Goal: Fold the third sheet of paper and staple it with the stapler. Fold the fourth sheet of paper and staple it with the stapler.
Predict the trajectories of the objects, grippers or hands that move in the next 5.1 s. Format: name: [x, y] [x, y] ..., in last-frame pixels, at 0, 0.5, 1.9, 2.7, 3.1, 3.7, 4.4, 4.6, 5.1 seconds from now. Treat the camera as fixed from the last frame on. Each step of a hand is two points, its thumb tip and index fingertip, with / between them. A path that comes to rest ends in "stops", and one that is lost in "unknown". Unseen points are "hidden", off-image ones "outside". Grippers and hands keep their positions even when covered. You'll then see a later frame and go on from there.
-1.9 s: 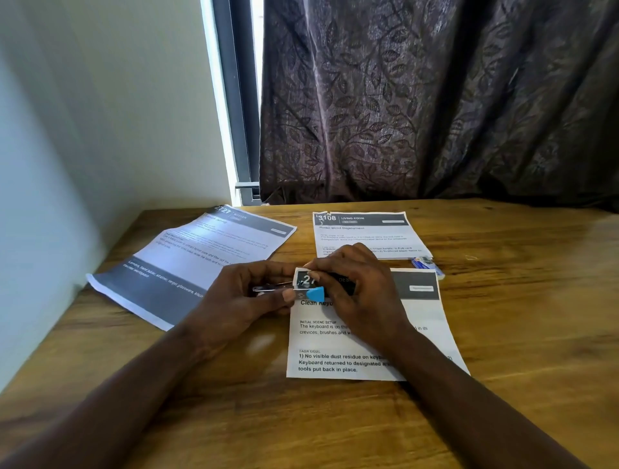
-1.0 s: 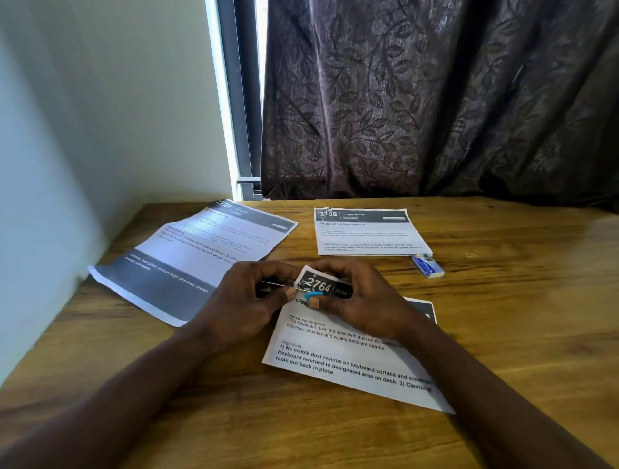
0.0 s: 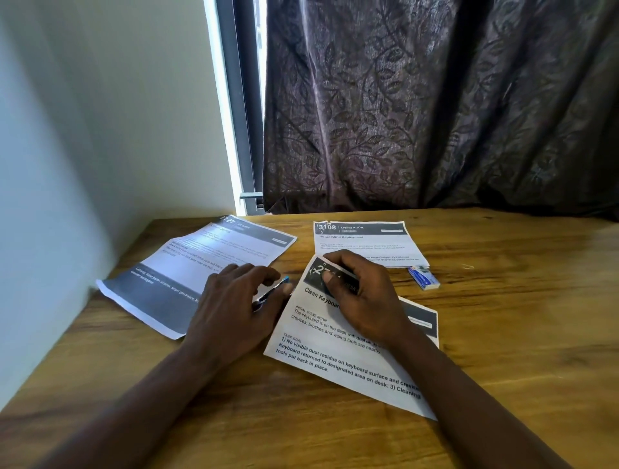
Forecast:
printed paper sheet numbered 2764: [356, 332] [351, 264] [370, 241] [369, 244] stops
printed paper sheet numbered 2727: [196, 269] [196, 269] [196, 269] [196, 269] [196, 269] [187, 269] [190, 262] [191, 213] [350, 306]
left hand: [291, 288]/[281, 276] [296, 250]/[299, 258] [333, 254]/[325, 233] [349, 263]/[331, 244] [289, 271]/[274, 249] [227, 290]/[208, 263] [187, 249]/[150, 213] [170, 242]/[112, 184] [294, 336]/[312, 317]
right hand: [325, 271]/[318, 266] [406, 219]/[422, 189] [424, 250]/[420, 241] [419, 249]/[420, 241] [377, 269]/[370, 258] [248, 255]/[265, 242] [251, 232]/[245, 228] [281, 217]/[274, 211] [439, 320]/[437, 312]

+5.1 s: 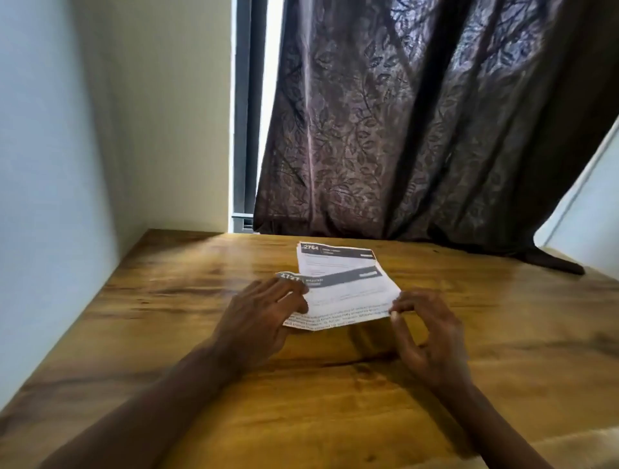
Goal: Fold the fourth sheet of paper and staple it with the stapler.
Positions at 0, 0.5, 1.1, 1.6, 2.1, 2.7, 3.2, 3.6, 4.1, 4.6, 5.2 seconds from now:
printed paper sheet numbered 2727: [337, 299] [334, 322] [337, 326] [334, 329] [338, 327] [345, 328] [332, 328] [327, 328] [346, 327] [343, 327] [341, 324]
left hand: [287, 327]/[303, 311] [302, 351]/[313, 332] [349, 340]/[345, 300] [347, 343]/[321, 291] [333, 329]/[321, 292] [337, 329]/[322, 291] [344, 351]/[320, 294] [311, 343]/[304, 296] [311, 340]/[305, 296] [264, 301]/[246, 277] [262, 292]/[267, 283]
right hand: [397, 312]/[396, 308] [362, 319]/[360, 310] [345, 321]/[341, 297] [345, 322]/[343, 295] [337, 350]/[334, 310] [394, 333]/[385, 303] [343, 311]/[348, 290] [343, 311]/[346, 290] [298, 295]/[301, 294] [292, 300]/[294, 282] [299, 286]/[298, 282]

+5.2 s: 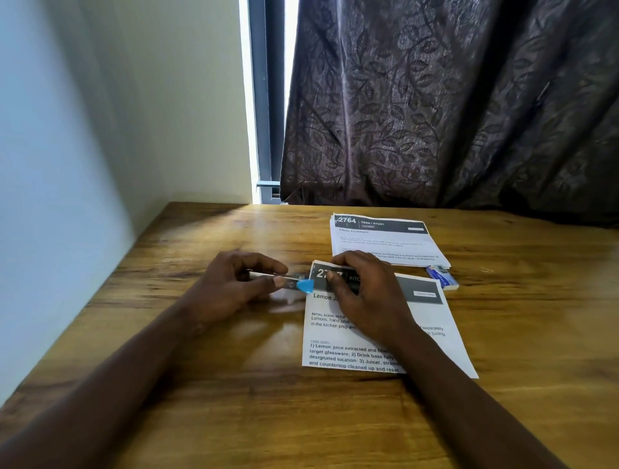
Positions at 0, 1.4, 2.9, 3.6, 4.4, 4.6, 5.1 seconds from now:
printed paper sheet numbered 2727: [382, 319] [364, 331] [385, 249] [396, 221] [388, 239] [392, 239] [394, 241]
blue and silver stapler: [280, 281] [284, 281] hidden [266, 286] [266, 286] [266, 286] [280, 282]
left hand: [281, 281]/[289, 269] [281, 283]/[288, 266] [326, 242]/[333, 236] [351, 242]/[345, 212] [345, 243]/[344, 232] [358, 239]/[346, 225] [291, 294]/[288, 281]
right hand: [328, 272]/[328, 267] [299, 301]/[306, 267] [460, 235]/[482, 215] [454, 230]/[463, 231] [446, 242]/[449, 243] [450, 246]/[462, 250] [443, 285]/[460, 277]

